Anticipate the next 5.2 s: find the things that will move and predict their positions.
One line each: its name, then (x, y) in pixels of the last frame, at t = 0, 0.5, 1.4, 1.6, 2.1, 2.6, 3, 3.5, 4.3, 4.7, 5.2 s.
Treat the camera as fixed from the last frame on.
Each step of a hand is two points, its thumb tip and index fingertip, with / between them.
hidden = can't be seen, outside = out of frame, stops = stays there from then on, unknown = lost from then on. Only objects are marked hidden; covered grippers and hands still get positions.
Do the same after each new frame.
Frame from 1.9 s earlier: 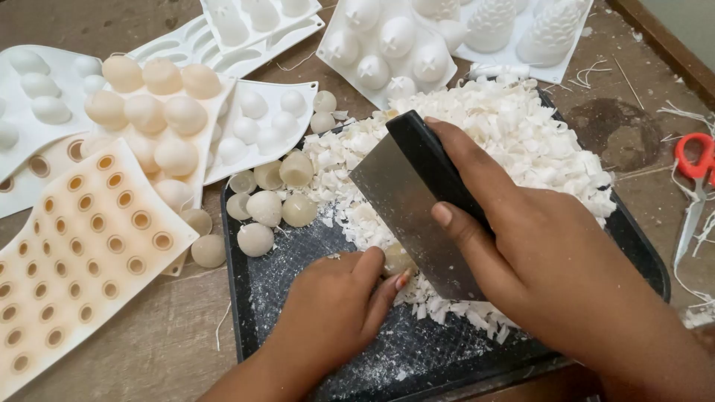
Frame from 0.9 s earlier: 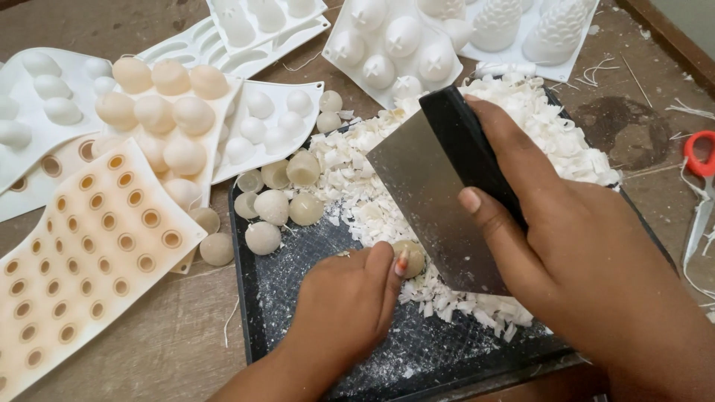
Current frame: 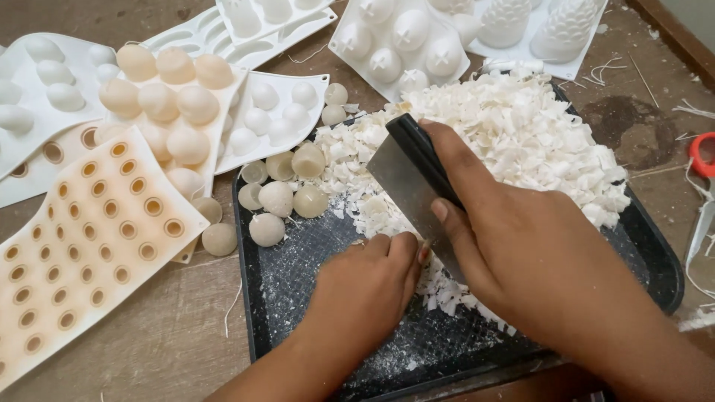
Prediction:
metal bench scraper with black handle: (420, 188) (404, 184) (448, 196) (440, 194) (418, 183) (457, 188) (451, 184) (415, 166) (453, 177) (435, 176) (456, 184)
right hand: (431, 212)/(438, 124) (417, 197)/(416, 125) (459, 197)/(470, 109) (450, 199)/(468, 111) (434, 190)/(442, 118) (465, 175)/(473, 115) (458, 179)/(467, 108) (421, 192)/(431, 122) (463, 175)/(468, 100) (441, 184)/(451, 109) (466, 171)/(472, 105)

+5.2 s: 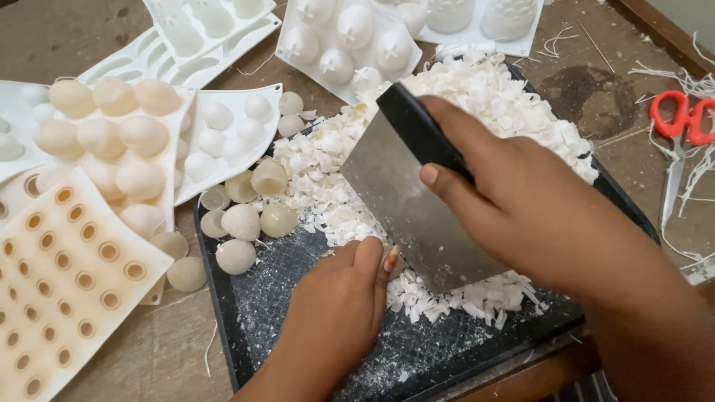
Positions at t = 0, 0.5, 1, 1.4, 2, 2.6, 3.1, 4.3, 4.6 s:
metal bench scraper with black handle: (416, 186) (409, 188) (380, 194) (417, 180) (388, 181) (371, 178) (354, 178) (471, 171) (500, 122)
left hand: (391, 260)/(373, 269) (388, 263)/(373, 269) (381, 270)/(373, 267) (380, 272)/(372, 269) (383, 266)/(371, 265) (385, 268)/(374, 268) (387, 275)/(379, 262) (396, 278)/(372, 280) (390, 278)/(372, 280)
right hand: (422, 173)/(421, 101) (414, 187)/(413, 98) (385, 205)/(383, 131) (427, 173)/(422, 91) (402, 208)/(406, 107) (396, 216)/(389, 117) (385, 218)/(373, 133) (475, 155)/(483, 81) (517, 106)/(527, 18)

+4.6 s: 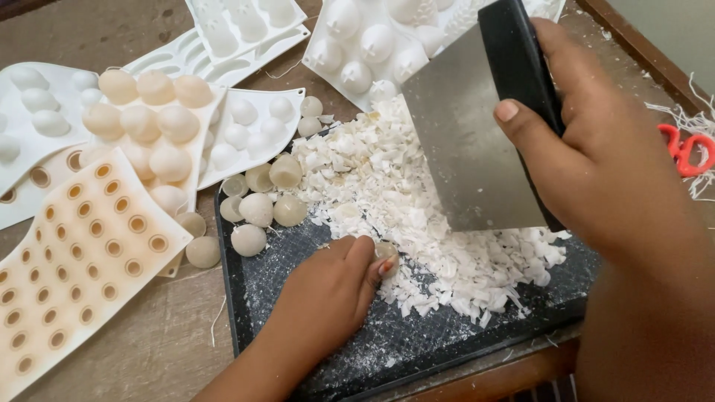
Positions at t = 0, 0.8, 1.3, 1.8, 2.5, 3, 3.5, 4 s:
metal bench scraper with black handle: (488, 125) (401, 195) (383, 198) (341, 184) (399, 197) (383, 195) (360, 186) (397, 199)
translucent beige wax shell piece: (384, 258) (392, 263) stops
left hand: (380, 264)/(362, 265) (388, 274)/(364, 265) (376, 274)/(369, 263) (370, 279)/(376, 255) (394, 277)/(373, 271) (381, 276)/(375, 266) (397, 276)/(378, 265) (397, 276)/(373, 269)
right hand: (503, 111)/(518, 34) (407, 198)/(399, 114) (401, 210)/(390, 128) (381, 239)/(354, 150) (406, 200)/(397, 115) (390, 202)/(392, 125) (372, 208)/(370, 134) (403, 188)/(402, 127)

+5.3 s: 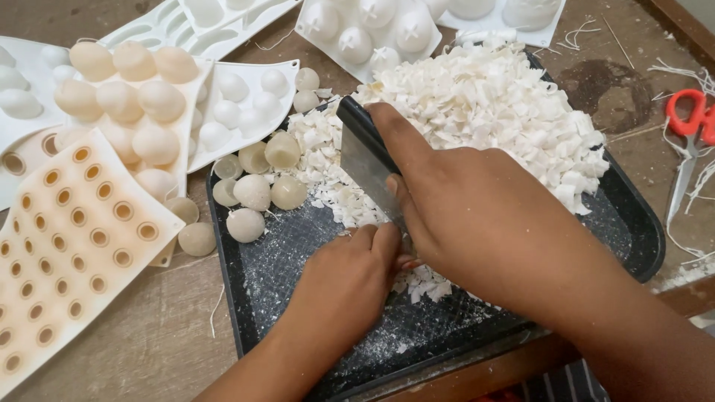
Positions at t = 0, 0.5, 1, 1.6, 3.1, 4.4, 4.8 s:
metal bench scraper with black handle: (371, 162) (331, 159) (437, 142) (464, 114) (455, 151) (440, 188) (439, 188)
translucent beige wax shell piece: (407, 249) (404, 247) (402, 244) (409, 255) (410, 265) stops
left hand: (401, 259)/(382, 252) (387, 267)/(385, 257) (409, 260)/(382, 256) (409, 272)/(384, 260) (401, 281)/(385, 263) (405, 275)/(387, 258) (414, 282)/(386, 258)
right hand: (390, 195)/(386, 106) (397, 228)/(354, 136) (450, 140)/(455, 55) (494, 103)/outside (457, 134)/(451, 43) (460, 182)/(449, 107) (459, 184)/(446, 109)

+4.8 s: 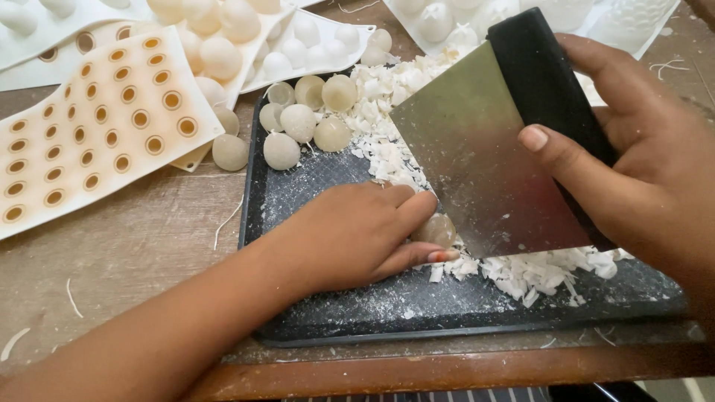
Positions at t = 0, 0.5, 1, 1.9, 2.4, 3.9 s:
metal bench scraper with black handle: (503, 145) (527, 128) (490, 191) (549, 156) (560, 114) (507, 157)
translucent beige wax shell piece: (436, 232) (426, 222) (388, 193) (418, 251) (415, 254) (438, 238)
left hand: (437, 253)/(409, 221) (434, 226)/(396, 212) (384, 183)/(355, 180) (425, 263)/(393, 231) (410, 276)/(391, 234) (433, 251)/(405, 229)
right hand: (533, 139)/(542, 47) (566, 115)/(577, 20) (488, 176)/(462, 111) (517, 149)/(533, 76) (573, 101)/(603, 19) (529, 155)/(515, 60)

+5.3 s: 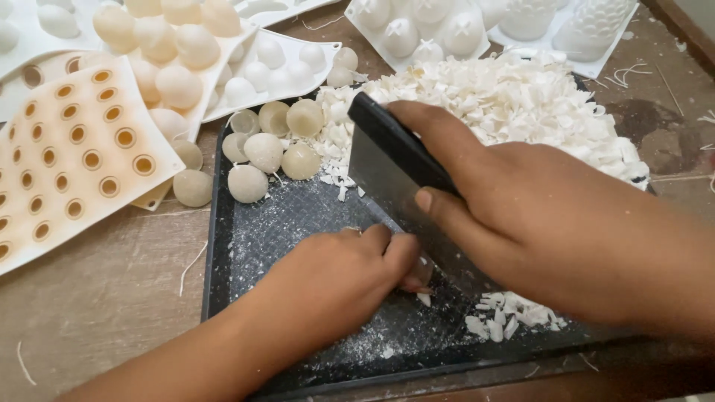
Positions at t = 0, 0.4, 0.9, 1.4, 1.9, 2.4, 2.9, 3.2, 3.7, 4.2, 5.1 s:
metal bench scraper with black handle: (411, 190) (495, 147) (443, 181) (441, 184) (455, 179) (395, 166) (454, 180) (459, 174) (460, 169) (463, 182) (384, 167)
translucent beige wax shell piece: (419, 271) (419, 268) (423, 272) (426, 268) (427, 270) (428, 272) (433, 273) (431, 275) (433, 272) (434, 274) hidden
left hand: (402, 281)/(395, 263) (401, 281)/(388, 264) (396, 280)/(394, 263) (407, 284)/(394, 263) (416, 283)/(394, 262) (414, 278)/(399, 257) (431, 291)/(402, 269) (429, 288)/(402, 266) (428, 288)/(396, 268) (425, 285)/(401, 268) (413, 281)/(408, 248)
right hand: (428, 203)/(409, 113) (521, 150)/(495, 24) (470, 210)/(454, 103) (440, 192)/(434, 103) (462, 185)/(451, 91) (422, 231)/(402, 121) (461, 185)/(454, 91) (491, 195)/(466, 94) (486, 193)/(468, 85) (465, 178)/(447, 95) (430, 250)/(398, 123)

